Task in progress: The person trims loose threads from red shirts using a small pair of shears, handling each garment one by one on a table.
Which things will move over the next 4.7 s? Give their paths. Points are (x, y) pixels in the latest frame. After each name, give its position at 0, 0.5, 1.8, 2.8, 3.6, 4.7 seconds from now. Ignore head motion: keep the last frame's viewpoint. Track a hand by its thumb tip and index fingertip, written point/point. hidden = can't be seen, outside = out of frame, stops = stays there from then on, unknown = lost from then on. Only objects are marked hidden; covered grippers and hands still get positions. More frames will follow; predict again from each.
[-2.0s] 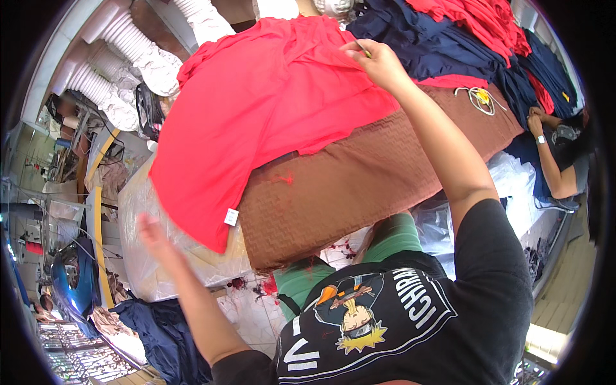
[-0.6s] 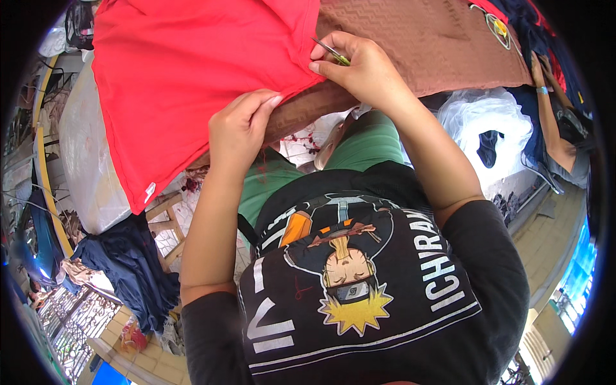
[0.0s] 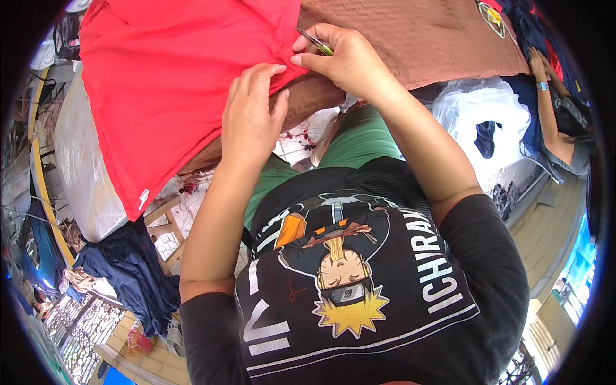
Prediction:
small green-handled thread shears: (318, 43) (305, 41) (323, 42) (326, 54) (320, 42) (303, 90)
left hand: (286, 85)/(277, 68) (270, 67)/(270, 71) (293, 62)/(287, 61) (290, 78)/(278, 83) (250, 89)/(227, 66) (275, 111)/(271, 106)
right hand: (296, 60)/(300, 50) (282, 57)/(288, 47) (312, 54)/(312, 36) (319, 62)/(313, 44) (306, 55)/(307, 34) (308, 97)/(295, 82)

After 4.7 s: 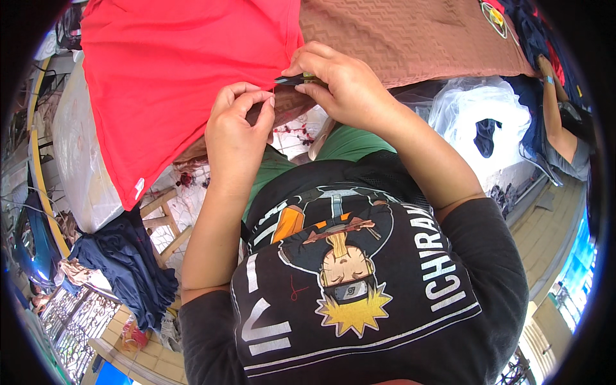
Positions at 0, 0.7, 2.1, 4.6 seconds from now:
red T-shirt: (193, 58) (190, 56) (176, 29) (176, 29)
small green-handled thread shears: (300, 79) (294, 82) (342, 7) (373, 14)
left hand: (271, 101)/(267, 95) (273, 101)/(268, 95) outside (238, 48)/(238, 23)
right hand: (305, 87)/(292, 71) (298, 86)/(289, 74) (339, 19)/outside (342, 18)/(331, 6)

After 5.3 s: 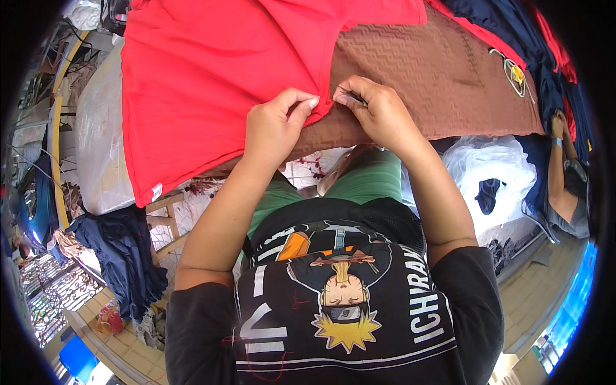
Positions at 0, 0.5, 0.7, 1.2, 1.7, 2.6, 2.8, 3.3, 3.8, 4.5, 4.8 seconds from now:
red T-shirt: (236, 58) (236, 60) (236, 60) (234, 60) (233, 59) (242, 53) (239, 51) (217, 48) (202, 39) outside (174, 20)
small green-handled thread shears: (356, 97) (355, 102) (356, 101) (346, 104) (346, 104) (334, 122) (335, 119) (434, 53) (350, 69) (359, 84) (359, 85)
left hand: (317, 110)/(315, 100) (321, 102)/(319, 99) (317, 97)/(315, 97) (317, 95)/(314, 95) (317, 94)/(314, 93) (287, 106)/(289, 100) (283, 103)/(286, 97) (320, 102)/(328, 95) (311, 83)/(316, 70) unknown
right hand: (343, 99)/(343, 93) (345, 105)/(347, 91) (347, 110)/(350, 93) (340, 111)/(341, 98) (340, 110)/(343, 99) (333, 129)/(333, 114) (336, 123)/(335, 111) (429, 60)/(426, 41) (326, 71)/(332, 94) (336, 81)/(341, 82) (336, 83)/(340, 82)

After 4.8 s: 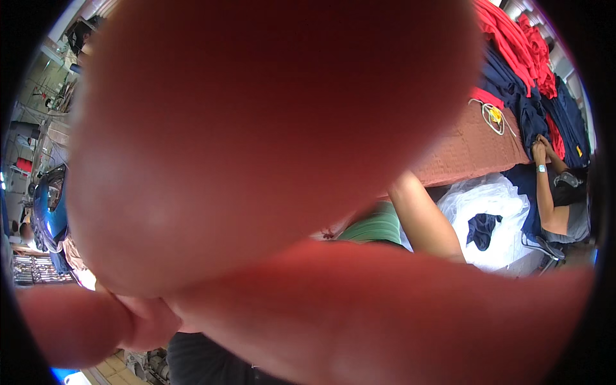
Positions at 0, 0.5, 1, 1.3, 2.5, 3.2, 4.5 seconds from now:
red T-shirt: (233, 86) (187, 112) (269, 114) (273, 111) (281, 128) (276, 132) (284, 112)
small green-handled thread shears: (358, 147) (359, 148) (359, 149) (363, 145) (372, 153) (377, 153) (386, 148)
right hand: (341, 146)/(345, 146) (338, 148)/(338, 151) (343, 144)/(343, 148) (342, 143)/(342, 145) (359, 146)/(355, 145) (356, 159)/(355, 146) (372, 148)/(376, 136)

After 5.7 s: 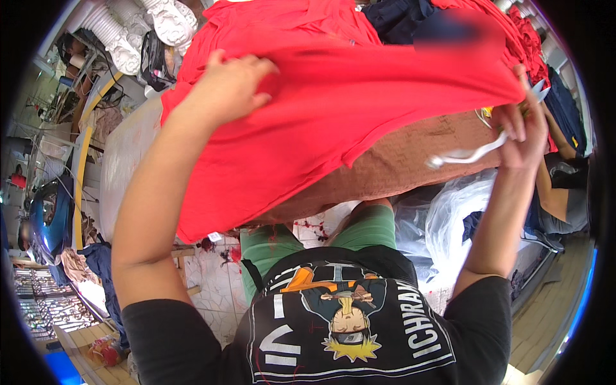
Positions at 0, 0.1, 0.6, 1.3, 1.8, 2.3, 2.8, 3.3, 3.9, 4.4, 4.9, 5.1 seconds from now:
red T-shirt: (308, 116) (325, 102) (351, 113) (368, 166) (355, 142) (357, 165) (284, 130) (285, 143) (290, 152) (285, 154) (281, 156) (286, 165)
small green-handled thread shears: (531, 100) (545, 94) hidden hidden hidden hidden (453, 126) (407, 147) (408, 145) (338, 172) (336, 178) (342, 166)
left hand: (267, 98)/(272, 66) (262, 56)/(251, 15) (348, 44)/(324, 25) (361, 148)/(358, 145) (346, 57)/(334, 60) (371, 145)/(374, 144) (233, 168)/(214, 159) (277, 178)/(275, 172) (292, 181)/(289, 169) (312, 177)/(308, 173) (311, 172)/(309, 173) (255, 224)/(268, 238)
right hand: (526, 88)/(507, 62) (552, 74)/(531, 42) (560, 78)/(536, 52) unknown

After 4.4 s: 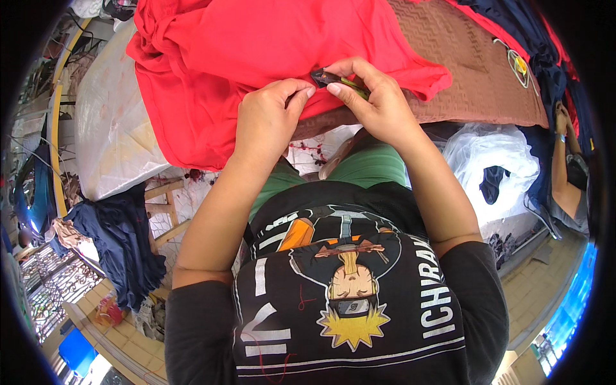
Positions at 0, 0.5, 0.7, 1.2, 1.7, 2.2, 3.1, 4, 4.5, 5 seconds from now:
red T-shirt: (269, 58) (265, 61) (267, 64) (278, 71) (274, 43) (273, 53) (268, 60) stops
small green-handled thread shears: (346, 85) (342, 94) (351, 78) (471, 50) (408, 51) (376, 57) (349, 80) (335, 96) (343, 93) (327, 95)
left hand: (309, 91)/(304, 86) (308, 85)/(306, 86) (208, 174)/(245, 183) (174, 79)/(175, 69) (318, 87)/(311, 69) (297, 133)/(297, 128) (308, 114)/(312, 89) (298, 88)/(301, 88) (278, 140)/(274, 128) (291, 99)/(290, 88)
right hand: (330, 88)/(332, 70) (333, 97)/(331, 85) (340, 87)/(344, 70) (441, 21)/(441, 12) (402, 52)/(387, 33) (361, 55)/(361, 47) (328, 87)/(328, 89) (328, 104)/(321, 95) (336, 100)/(329, 87) (318, 101)/(312, 93)

